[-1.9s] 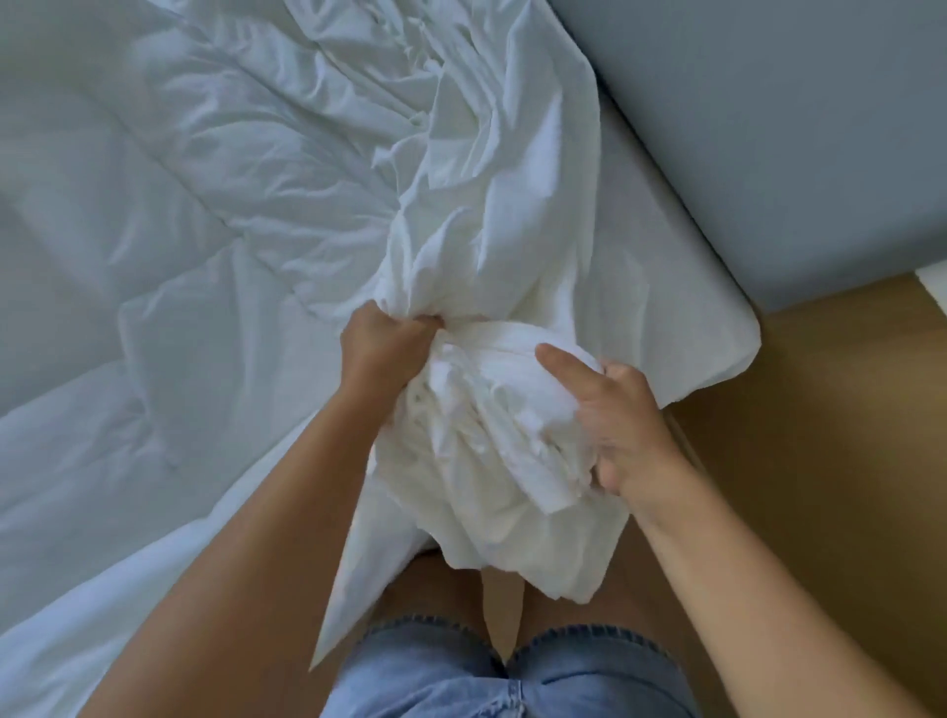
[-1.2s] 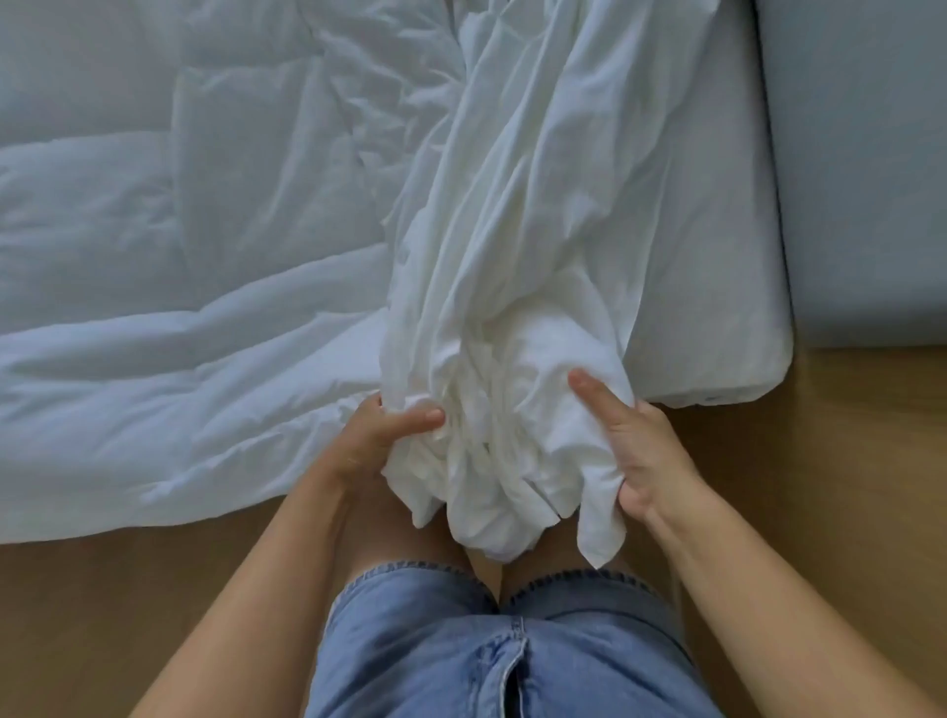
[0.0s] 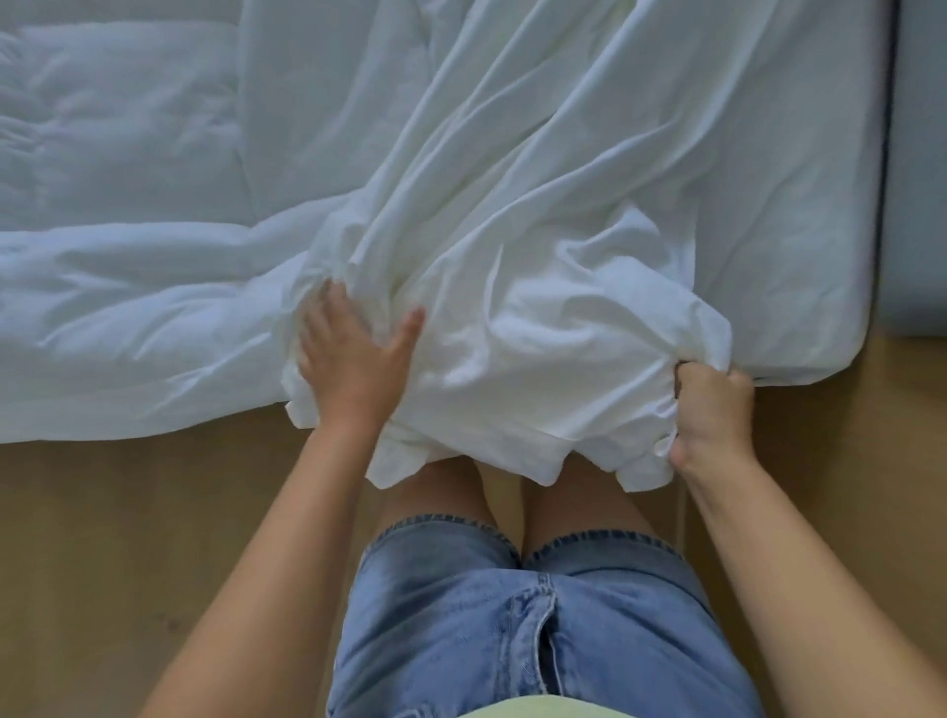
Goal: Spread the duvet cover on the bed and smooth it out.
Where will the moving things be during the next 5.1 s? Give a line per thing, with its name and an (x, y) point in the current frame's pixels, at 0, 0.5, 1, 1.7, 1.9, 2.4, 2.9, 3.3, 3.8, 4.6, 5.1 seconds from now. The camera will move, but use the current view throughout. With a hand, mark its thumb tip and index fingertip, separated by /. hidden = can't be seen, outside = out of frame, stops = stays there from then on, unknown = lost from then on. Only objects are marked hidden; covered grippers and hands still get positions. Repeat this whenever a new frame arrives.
white duvet cover: (540, 229) (515, 203) (507, 218) (447, 218) (455, 217) (411, 219) (517, 206) stops
left hand: (408, 306)/(333, 281) (390, 286)/(299, 240) (376, 283)/(373, 270) (283, 340)/(294, 320) (306, 326)/(321, 312) (169, 340)/(153, 338) (233, 543)/(238, 522) outside/(16, 693) outside outside outside
right hand: (668, 380)/(662, 351) (504, 265)/(503, 302) (554, 348)/(555, 334) (416, 289)/(418, 319) (448, 294)/(459, 328) (448, 351)/(449, 352) (342, 466)/(356, 487) outside/(30, 616) outside outside outside

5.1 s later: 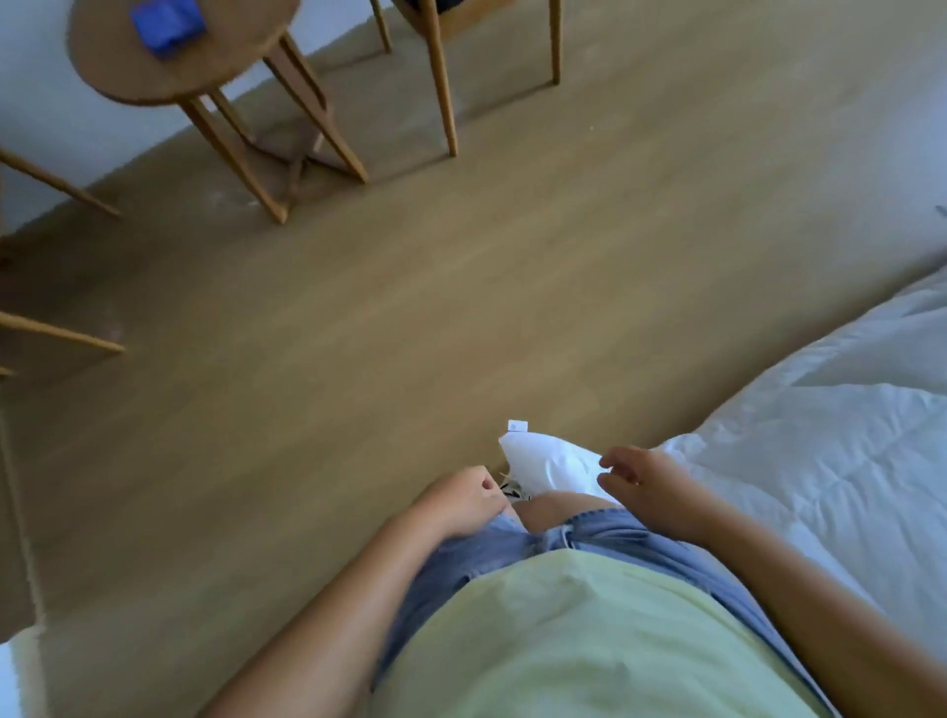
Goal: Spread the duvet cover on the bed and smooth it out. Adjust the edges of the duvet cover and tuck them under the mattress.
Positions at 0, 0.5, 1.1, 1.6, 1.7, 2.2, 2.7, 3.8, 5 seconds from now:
left hand: (499, 498)/(493, 496) (706, 177)/(694, 186) outside outside outside outside outside unknown
right hand: (599, 471)/(597, 464) (819, 210)/(812, 225) outside outside outside outside outside outside outside

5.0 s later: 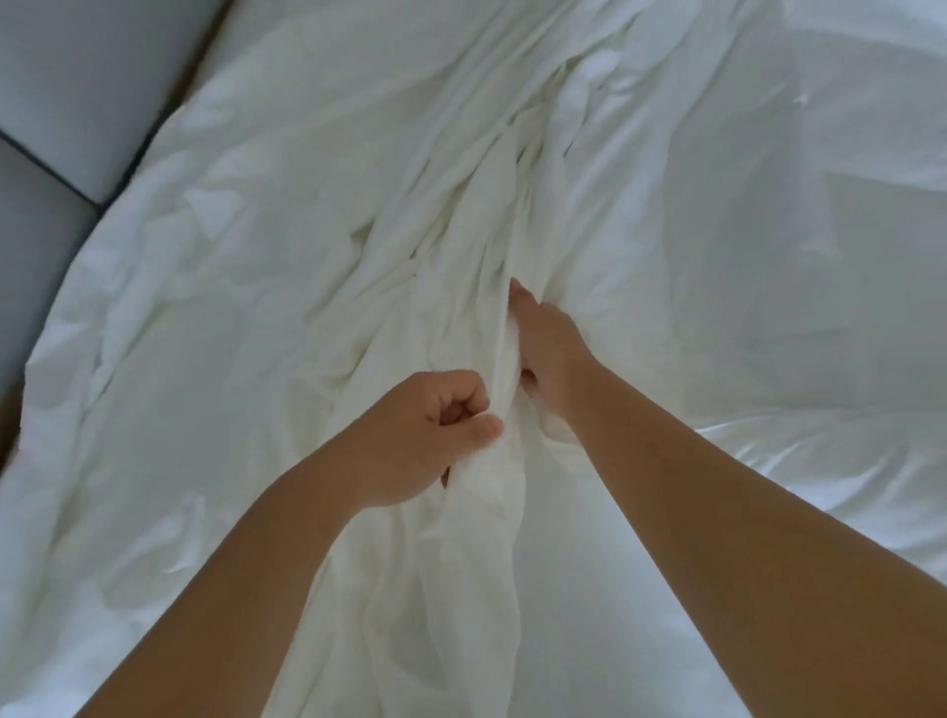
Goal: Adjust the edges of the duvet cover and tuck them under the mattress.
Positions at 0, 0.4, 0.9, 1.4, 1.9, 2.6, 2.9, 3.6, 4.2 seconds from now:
white duvet cover: (429, 296) (429, 178) (489, 195) (510, 169) (513, 98) (553, 119) (563, 96) (504, 252) (496, 302)
left hand: (499, 419)/(466, 441) (583, 151)/(552, 204) (547, 70)/(556, 114) (515, 110)/(481, 104) (564, 161)/(539, 171) (568, 96)/(590, 86) (740, 129)/(730, 166) (691, 345)/(688, 389) (812, 321)/(733, 420)
right hand: (503, 285)/(498, 315) (525, 242)/(556, 290) (544, 166)/(502, 193) (581, 198)/(589, 147) (525, 197)/(504, 182) (654, 186)/(641, 191) (733, 211)/(734, 219) (704, 438)/(645, 426) (897, 322)/(744, 374)

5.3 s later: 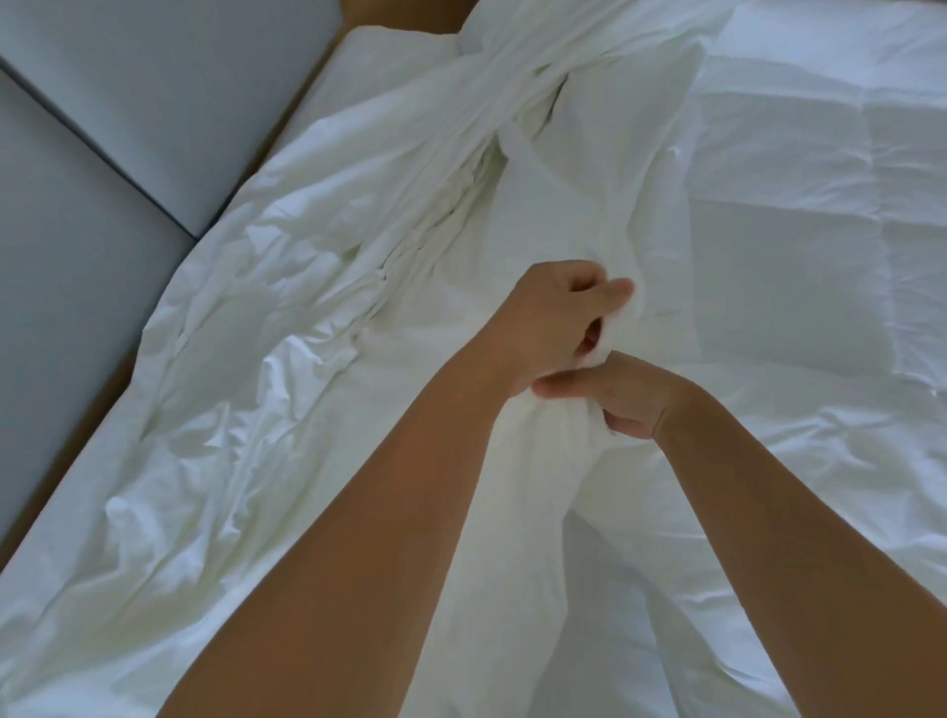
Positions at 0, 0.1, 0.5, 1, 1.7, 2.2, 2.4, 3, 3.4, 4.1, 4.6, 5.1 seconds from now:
white duvet cover: (414, 303) (418, 302) (430, 309) (445, 304) (439, 305) (444, 305) (433, 307) (444, 314) (446, 318) (443, 337) (422, 321) (442, 316)
left hand: (619, 285)/(583, 313) (594, 276)/(577, 311) (556, 329)/(556, 351) (538, 322)/(528, 392) (554, 308)/(550, 359) (641, 262)/(648, 296) (545, 280)/(567, 311) (607, 318)/(617, 335) (559, 350)/(554, 401) (553, 360)/(541, 429) (539, 321)/(538, 354) (579, 289)/(565, 313)
right hand: (528, 386)/(503, 355) (530, 362)/(511, 353) (556, 369)/(532, 360) (585, 332)/(550, 335) (589, 354)/(546, 351) (519, 413)/(519, 396) (557, 397)/(538, 377) (534, 423)/(522, 390) (569, 366)/(534, 380) (593, 411)/(550, 387) (530, 427)/(502, 401) (500, 415)/(484, 397)

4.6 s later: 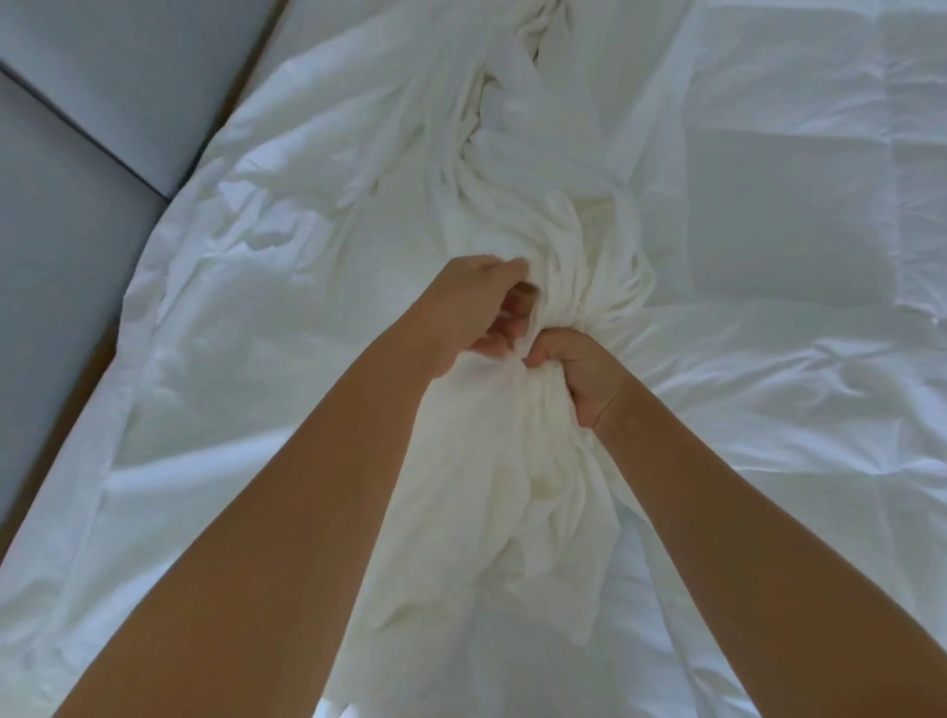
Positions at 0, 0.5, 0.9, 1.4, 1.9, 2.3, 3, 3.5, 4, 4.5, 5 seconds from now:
white duvet cover: (400, 266) (419, 259) (452, 255) (455, 230) (437, 245) (456, 270) (442, 289) (367, 220) (366, 285) (383, 314) (390, 289)
left hand: (522, 260)/(522, 295) (563, 223)/(548, 248) (522, 325)/(506, 365) (545, 247)/(538, 298) (548, 239)/(580, 241) (510, 339)/(509, 357) (494, 309)/(487, 364) (520, 184)/(503, 206) (492, 279)/(517, 287) (471, 373)/(462, 392) (450, 300)/(463, 344)
right hand: (517, 371)/(488, 348) (484, 360)/(468, 343) (526, 367)/(496, 349) (547, 354)/(514, 320) (494, 363)/(480, 343) (519, 362)/(491, 356) (474, 362)/(462, 353) (412, 363)/(395, 345) (380, 448)/(377, 413) (449, 435)/(430, 406) (443, 408)/(419, 388)

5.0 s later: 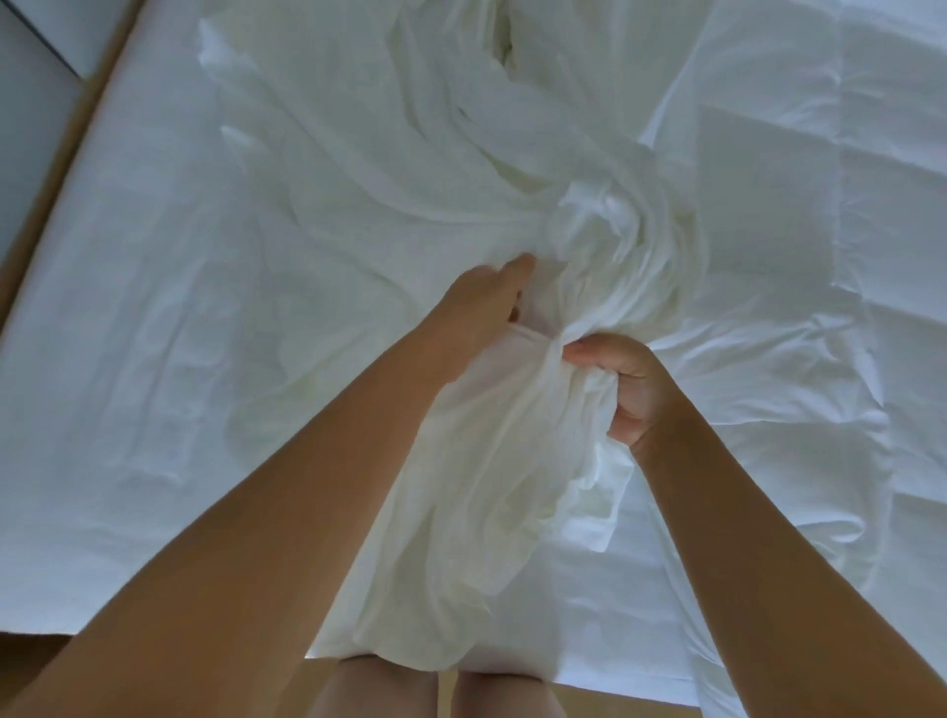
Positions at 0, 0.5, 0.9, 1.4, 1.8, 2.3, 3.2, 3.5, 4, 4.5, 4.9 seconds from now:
white duvet cover: (481, 237) (454, 213) (478, 241) (484, 249) (487, 266) (460, 241) (463, 248) (479, 272) (478, 281) (459, 293) (442, 292)
left hand: (537, 254)/(535, 301) (537, 261)/(539, 255) (548, 280)/(523, 341) (548, 301)/(552, 324) (541, 344)/(538, 350) (546, 201)/(558, 215) (575, 217)/(577, 257) (581, 390)/(560, 328) (447, 329)/(456, 325) (347, 299)/(293, 240) (288, 348)/(250, 307)
right hand: (556, 367)/(518, 345) (534, 380)/(499, 358) (553, 371)/(536, 357) (553, 375)/(518, 354) (557, 388)/(531, 369) (513, 361)/(484, 337) (552, 369)/(523, 341) (543, 359)/(533, 362) (511, 358)/(488, 336) (466, 333)/(460, 323) (457, 340)/(449, 335)

